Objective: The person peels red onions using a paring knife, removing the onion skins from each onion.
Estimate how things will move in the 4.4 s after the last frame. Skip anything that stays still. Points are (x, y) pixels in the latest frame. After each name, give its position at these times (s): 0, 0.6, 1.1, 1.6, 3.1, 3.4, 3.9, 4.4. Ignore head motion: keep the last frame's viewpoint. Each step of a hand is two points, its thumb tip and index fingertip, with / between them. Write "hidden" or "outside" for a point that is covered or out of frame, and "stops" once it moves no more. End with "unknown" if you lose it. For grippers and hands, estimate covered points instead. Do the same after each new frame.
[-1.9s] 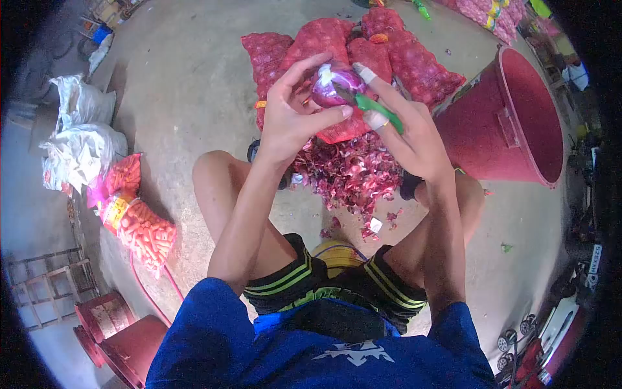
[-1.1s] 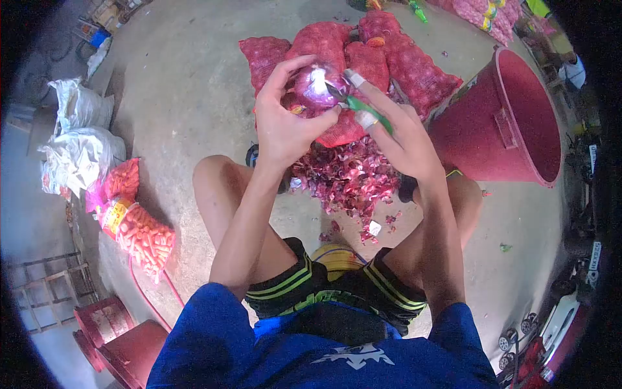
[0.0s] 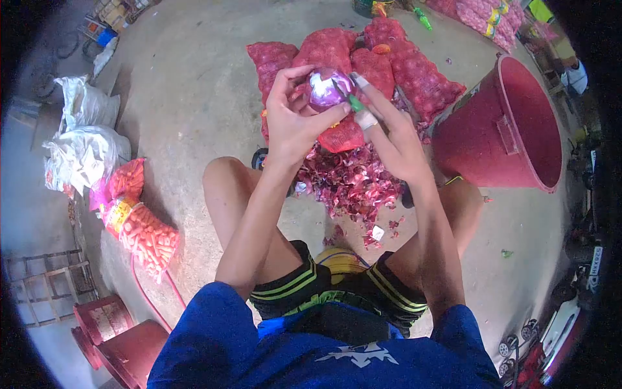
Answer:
green-handled paring knife: (353, 101) (380, 82) (361, 114) (386, 76) (361, 113) (362, 104) (384, 88) (370, 96)
bright purple split onion: (329, 89) (337, 95) (330, 94) (328, 99) (327, 93) (328, 99) (329, 95) (344, 98)
left hand: (347, 108)/(317, 69) (342, 106)/(338, 69) (345, 114)/(328, 71) (339, 117)/(333, 76) (342, 114)/(319, 63) (348, 118)/(329, 73) (346, 117)/(323, 67) (346, 119)/(335, 76)
right hand: (364, 120)/(358, 84) (379, 98)/(373, 67) (369, 128)/(359, 84) (390, 85)/(383, 63) (371, 126)/(362, 84) (369, 120)/(358, 83) (391, 101)/(390, 69) (377, 112)/(364, 74)

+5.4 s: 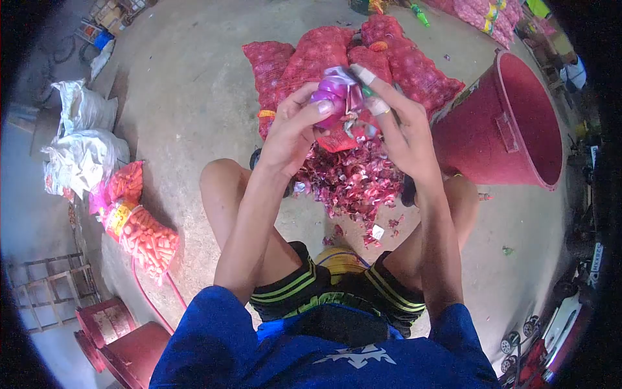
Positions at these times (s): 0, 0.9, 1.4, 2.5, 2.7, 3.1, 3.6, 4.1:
green-handled paring knife: (366, 91) (365, 96) (375, 100) (367, 99) (368, 95) (368, 116) (363, 105) (390, 82)
bright purple split onion: (333, 100) (336, 99) (328, 91) (338, 94) (338, 95) (341, 103) (337, 106) (335, 117)
left hand: (328, 105)/(331, 85) (324, 103)/(338, 91) (327, 105)/(323, 67) (337, 108)/(330, 70) (336, 111)/(333, 72) (338, 115)/(337, 80) (332, 114)/(337, 82) (330, 133)/(332, 88)
right hand: (373, 107)/(357, 76) (371, 111)/(357, 80) (384, 117)/(373, 80) (381, 114)/(364, 80) (377, 107)/(368, 76) (373, 123)/(363, 79) (373, 115)/(358, 88) (391, 95)/(388, 75)

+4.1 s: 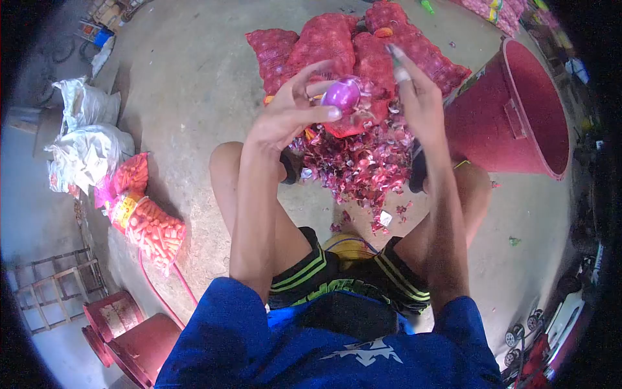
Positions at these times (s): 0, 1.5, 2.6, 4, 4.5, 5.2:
green-handled paring knife: (397, 64) (371, 98) (366, 91) (371, 100) (368, 101) (376, 93)
bright purple split onion: (342, 97) (333, 80) (336, 71) (329, 72) (323, 73) (331, 70)
left hand: (338, 112)/(339, 69) (350, 103)/(329, 53) (331, 83)/(326, 57) (345, 99)/(318, 47) (341, 99)/(308, 45) (340, 90)/(321, 52)
right hand: (398, 76)/(394, 57) (380, 112)/(364, 81) (373, 108)/(374, 57) (382, 110)/(374, 68) (379, 111)/(372, 73) (382, 109)/(383, 60)

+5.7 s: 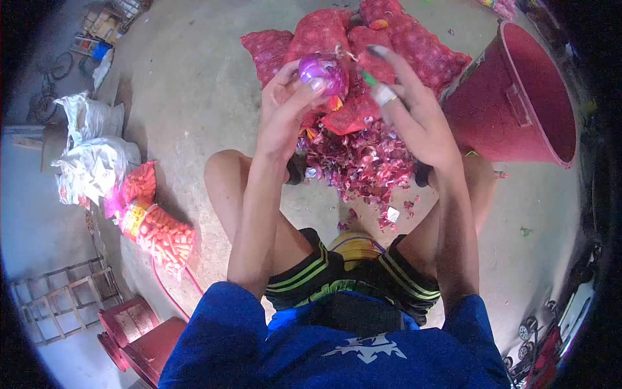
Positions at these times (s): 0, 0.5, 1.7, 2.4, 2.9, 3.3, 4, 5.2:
green-handled paring knife: (369, 80) (356, 90) (377, 81) (361, 92) (385, 61) (366, 101) (357, 88) (382, 58)
bright purple split onion: (321, 77) (320, 77) (317, 85) (327, 93) (339, 105) (326, 81) (316, 80) (326, 74)
left hand: (320, 81)/(314, 62) (306, 79)/(311, 58) (287, 70)/(321, 69) (294, 68)/(337, 78) (325, 114)/(340, 71) (341, 111)/(323, 54) (339, 108)/(311, 52) (334, 93)/(316, 49)
right hand: (378, 93)/(380, 52) (367, 104)/(357, 58) (384, 95)/(376, 52) (376, 100)/(351, 70) (390, 73)/(377, 47) (374, 113)/(358, 67) (366, 100)/(350, 66) (382, 74)/(375, 40)

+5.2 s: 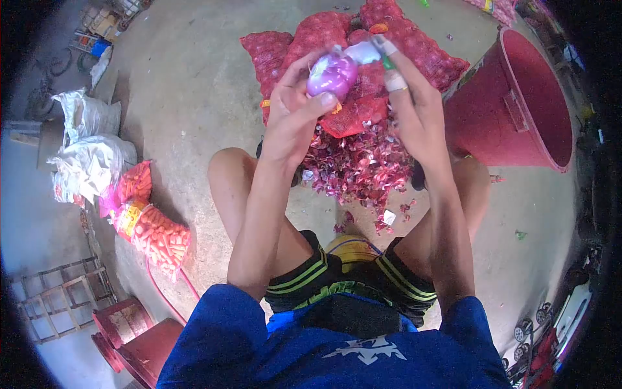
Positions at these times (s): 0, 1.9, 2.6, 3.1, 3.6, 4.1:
green-handled paring knife: (387, 63) (463, 112) (474, 87) (460, 83) (406, 66) (377, 75)
dark red round onion: hidden hidden hidden (390, 88) (358, 55) (347, 52)
left hand: (339, 96)/(322, 52) (430, 14)/outside (379, 93)/(378, 90) (397, 95)/(394, 81) (377, 81)/(350, 31) (362, 75)/(336, 29)
right hand: (386, 79)/(381, 45) (464, 117)/(470, 102) (470, 96)/(472, 82) (464, 95)/(462, 77) (418, 80)/(417, 36) (388, 90)/(384, 40)

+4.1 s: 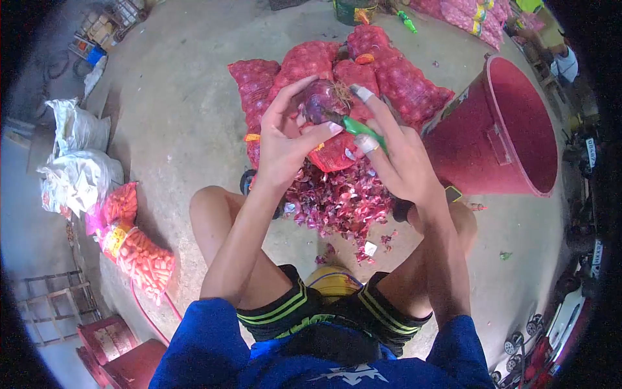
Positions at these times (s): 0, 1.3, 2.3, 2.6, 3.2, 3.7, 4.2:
green-handled paring knife: (355, 127) (355, 120) (371, 102) (364, 104) (383, 91) (376, 128) (337, 129)
dark red round onion: (326, 103) (322, 111) (326, 121) (315, 104) (316, 104) (300, 101) (301, 105)
left hand: (339, 128)/(316, 77) (328, 128)/(315, 88) (329, 145)/(321, 92) (337, 127)/(311, 77) (332, 131)/(302, 69) (317, 123)/(288, 70) (309, 123)/(296, 80)
right hand: (365, 143)/(364, 90) (362, 134)/(357, 88) (373, 119)/(362, 84) (372, 119)/(360, 86) (386, 105)/(382, 80) (385, 138)/(377, 123) (352, 144)/(339, 110)

